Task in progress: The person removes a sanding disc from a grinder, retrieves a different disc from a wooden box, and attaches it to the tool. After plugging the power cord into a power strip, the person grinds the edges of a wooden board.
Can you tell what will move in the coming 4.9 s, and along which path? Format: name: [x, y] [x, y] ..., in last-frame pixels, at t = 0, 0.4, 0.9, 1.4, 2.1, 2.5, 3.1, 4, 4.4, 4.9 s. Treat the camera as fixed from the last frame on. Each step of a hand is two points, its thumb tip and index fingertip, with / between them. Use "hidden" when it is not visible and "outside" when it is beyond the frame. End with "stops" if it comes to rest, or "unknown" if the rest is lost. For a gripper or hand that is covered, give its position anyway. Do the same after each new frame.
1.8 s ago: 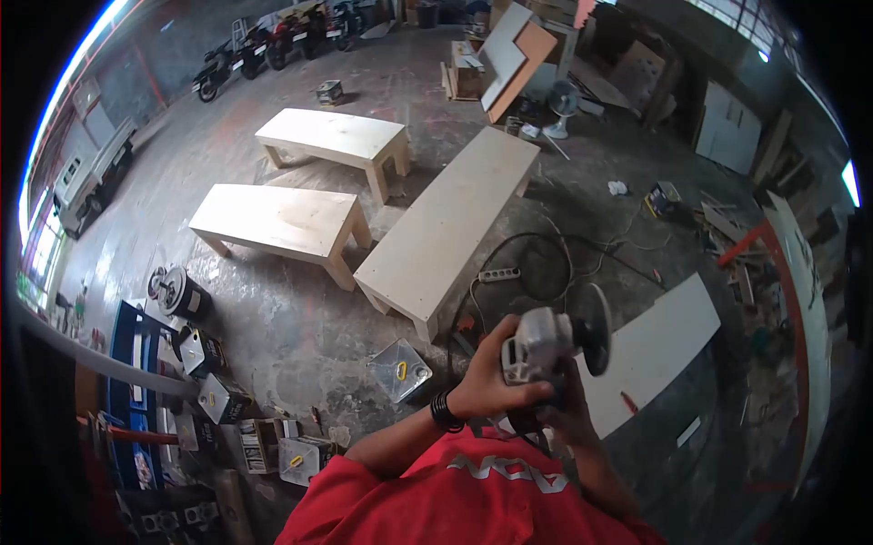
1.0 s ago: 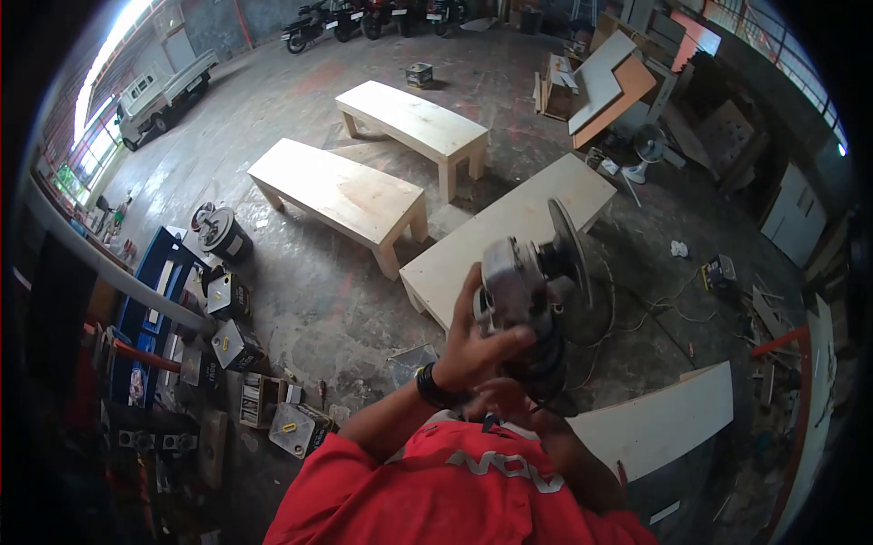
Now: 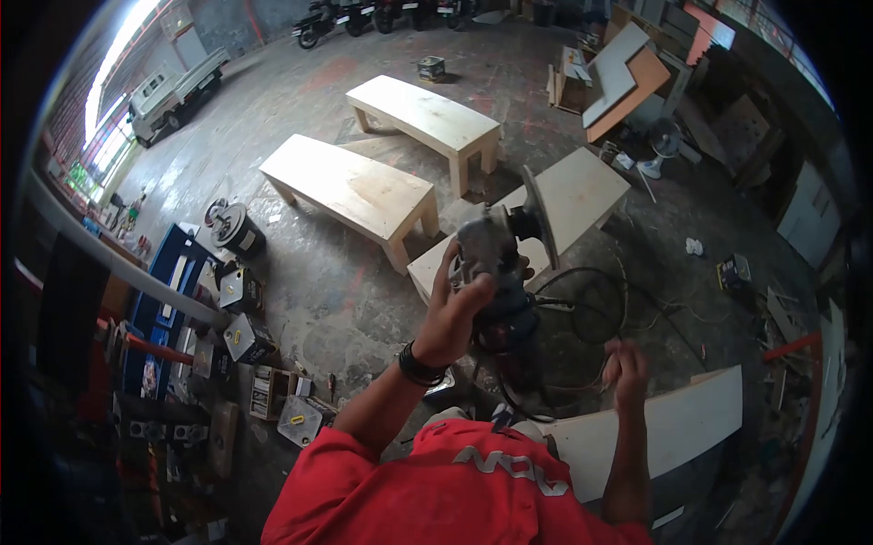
blue angle grinder with sanding disc: [502, 289] [553, 301] [542, 290] [530, 296] [347, 230] [266, 234] [436, 244] [755, 227] [763, 206] [707, 158]
black grinder power cord with plug: [525, 411] [604, 422] [576, 390] [535, 427] [544, 359] [616, 323] hidden hidden hidden hidden
left hand: [491, 280]/[496, 236] [522, 276]/[547, 252] [518, 268]/[513, 223] [517, 271]/[531, 241] [283, 191]/[316, 157] [252, 186]/[253, 175] [402, 202]/[426, 187] [690, 291]/[689, 305] [670, 220]/[663, 232] [687, 164]/[682, 173]
right hand: [617, 350]/[606, 343] [480, 399]/[479, 381] [509, 441]/[502, 430] [531, 377]/[545, 332] [618, 386]/[618, 379] [741, 332]/[744, 330] [616, 346]/[640, 297] [753, 238]/[746, 226] [760, 202]/[760, 201] [714, 157]/[700, 154]

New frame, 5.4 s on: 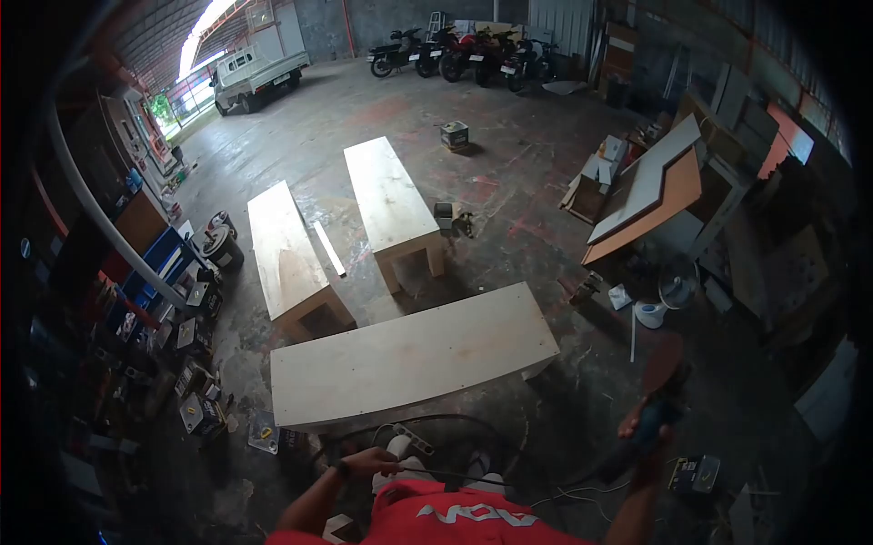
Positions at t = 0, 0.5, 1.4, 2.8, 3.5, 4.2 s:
blue angle grinder with sanding disc: [652, 420] [514, 446] [558, 443] [633, 332] [669, 279] [544, 446]
black grinder power cord with plug: hidden [418, 469] [462, 479] [515, 423] [543, 484] outside
left hand: [403, 468]/[396, 474] [472, 450]/[475, 460] [458, 516]/[456, 514] outside outside outside
right hand: [664, 432]/[644, 399] [524, 468]/[502, 449] [568, 469]/[544, 443] [665, 308]/[632, 295] [698, 261]/[666, 243] [537, 444]/[532, 439]

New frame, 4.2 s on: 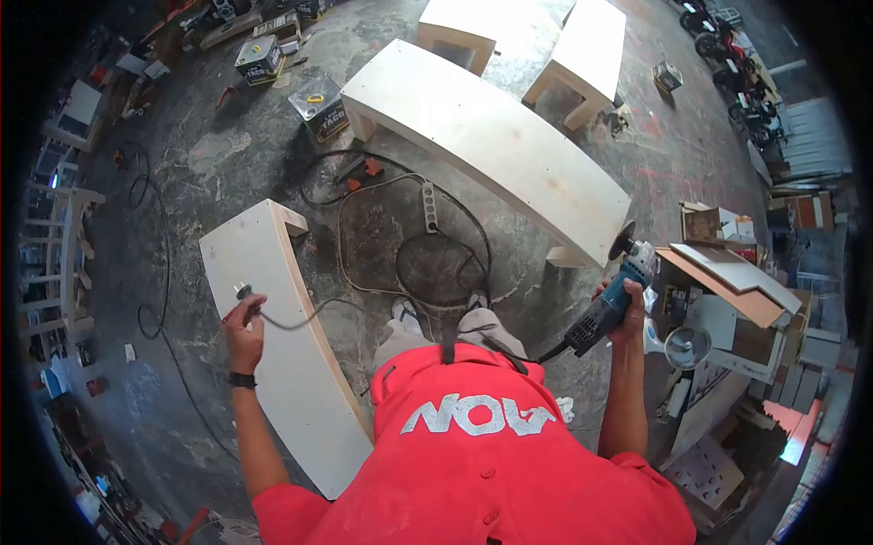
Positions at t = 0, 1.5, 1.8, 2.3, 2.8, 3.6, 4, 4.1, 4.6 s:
blue angle grinder with sanding disc: [617, 293] [539, 150] [538, 149] [536, 146] [540, 151] [543, 160] stops
black grinder power cord with plug: [327, 302] [483, 270] [477, 262] [490, 267] [490, 259] [467, 272] [461, 274] [464, 266] [474, 225]
white power strip: [428, 206] [428, 206] [428, 206] [428, 206] [428, 206] [428, 206] [430, 210] [425, 219] [443, 239]
black plug with thick cable: [432, 226] [432, 226] [432, 226] [432, 226] [432, 226] [432, 226] [433, 228] [430, 233] [454, 263]
left hand: [258, 309]/[258, 299] [465, 283]/[461, 281] [456, 300]/[452, 299] [454, 320]/[451, 320] [456, 321]/[452, 321] [432, 323]/[432, 321] [420, 332]/[419, 327] [420, 325]/[422, 324] [438, 257]/[446, 276]
right hand: [626, 281]/[613, 277] [547, 141]/[531, 143] [546, 138]/[531, 142] [538, 143]/[528, 152] [543, 154]/[541, 162] [441, 226]/[445, 222] [429, 228]/[432, 222] [428, 232]/[430, 230] [454, 265]/[455, 259]

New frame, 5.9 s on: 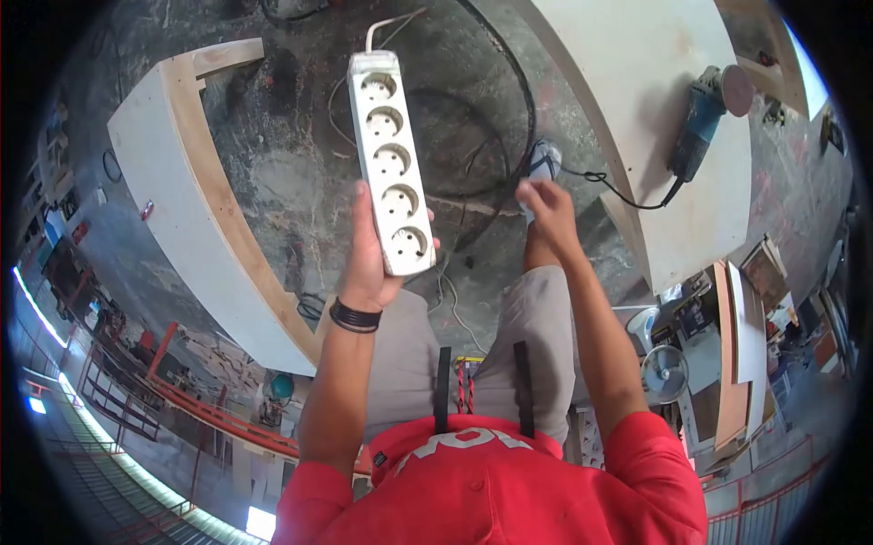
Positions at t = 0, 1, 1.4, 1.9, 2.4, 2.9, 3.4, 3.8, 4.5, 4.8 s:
blue angle grinder with sanding disc: [701, 125] [701, 125] [701, 125] [701, 125] [701, 125] [701, 125] [715, 149] [693, 399] outside outside
black grinder power cord with plug: [566, 170] [566, 170] [513, 194] [515, 207] [520, 204] [531, 189] hidden hidden hidden hidden
white power strip: [391, 163] [366, 242] [387, 225] [424, 214] [444, 220] [408, 170] [368, 85] stops
left hand: [354, 183]/[412, 185] [337, 280]/[401, 271] [368, 263]/[411, 256] [399, 248]/[427, 248] [422, 254]/[449, 260] [400, 191]/[417, 196] [437, 292]/[441, 286] [656, 445]/[649, 409] outside outside
right hand: [519, 191]/[517, 189] [427, 300]/[422, 279] [490, 281]/[487, 275] [462, 320]/[470, 308] [468, 331]/[479, 325] [645, 174]/[675, 163] [708, 162]/[705, 158] [672, 451]/[676, 414] outside outside

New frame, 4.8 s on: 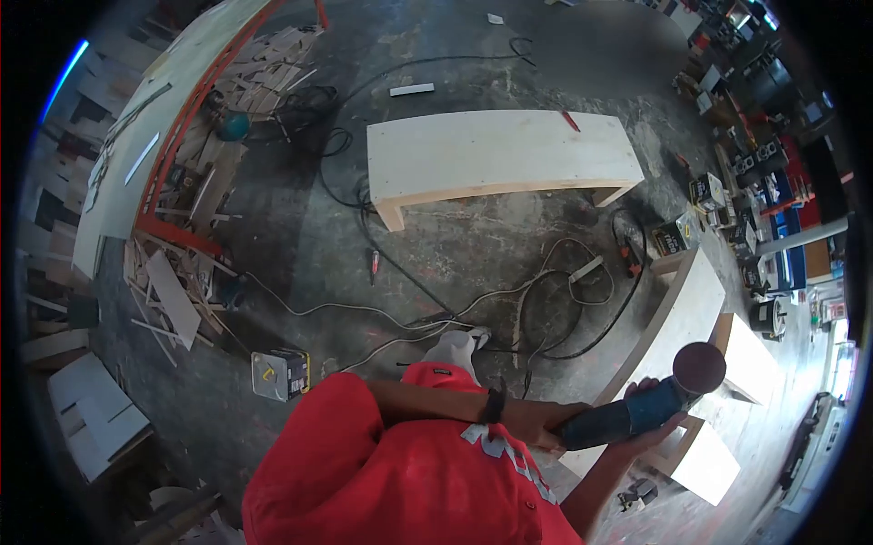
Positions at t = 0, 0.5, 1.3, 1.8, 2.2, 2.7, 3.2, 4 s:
blue angle grinder with sanding disc: [641, 410] [526, 446] [331, 275] [372, 219] [366, 208] [323, 206] [372, 244] [396, 248]
left hand: [566, 452]/[596, 423] [447, 485]/[486, 452] [264, 314]/[296, 284] [300, 245]/[330, 225] [298, 218]/[330, 210] [270, 208]/[301, 204] [346, 164]/[348, 170] [373, 163]/[389, 168]
right hand: [684, 412]/[667, 380] [575, 444]/[554, 415] [378, 259]/[366, 254] [412, 211]/[396, 207] [409, 206]/[394, 201] [351, 203]/[352, 207] [390, 238]/[391, 242] [403, 243]/[412, 248]

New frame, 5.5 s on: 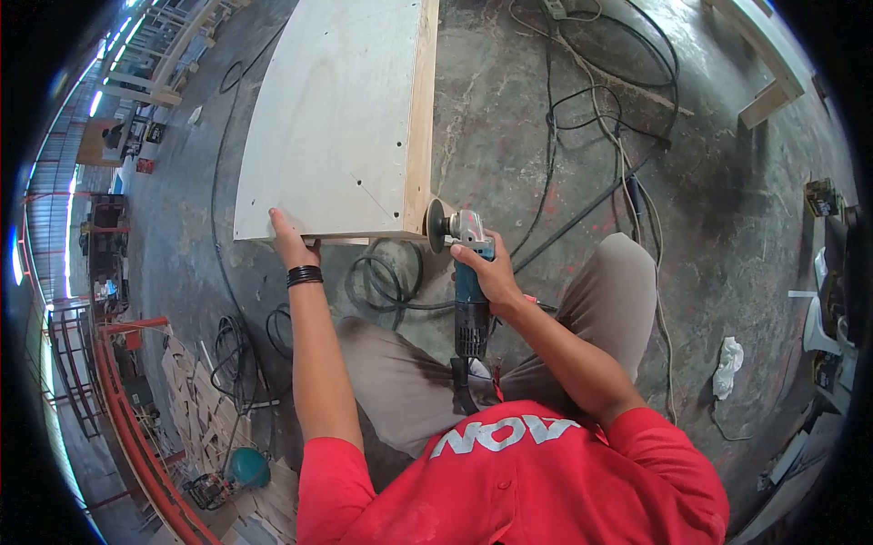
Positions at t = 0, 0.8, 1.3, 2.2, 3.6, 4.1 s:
blue angle grinder with sanding disc: [471, 272] [457, 242] [457, 264] [465, 278] [458, 193] [495, 260]
left hand: [270, 209]/[288, 205] [270, 208]/[287, 208] [270, 209]/[289, 207] [272, 202]/[293, 201] [276, 207]/[289, 212] [300, 139]/[271, 126]
right hand: [455, 249]/[473, 232] [434, 215]/[460, 187] [433, 250]/[458, 217] [445, 261]/[471, 236] [438, 163]/[463, 144] [481, 236]/[497, 220]

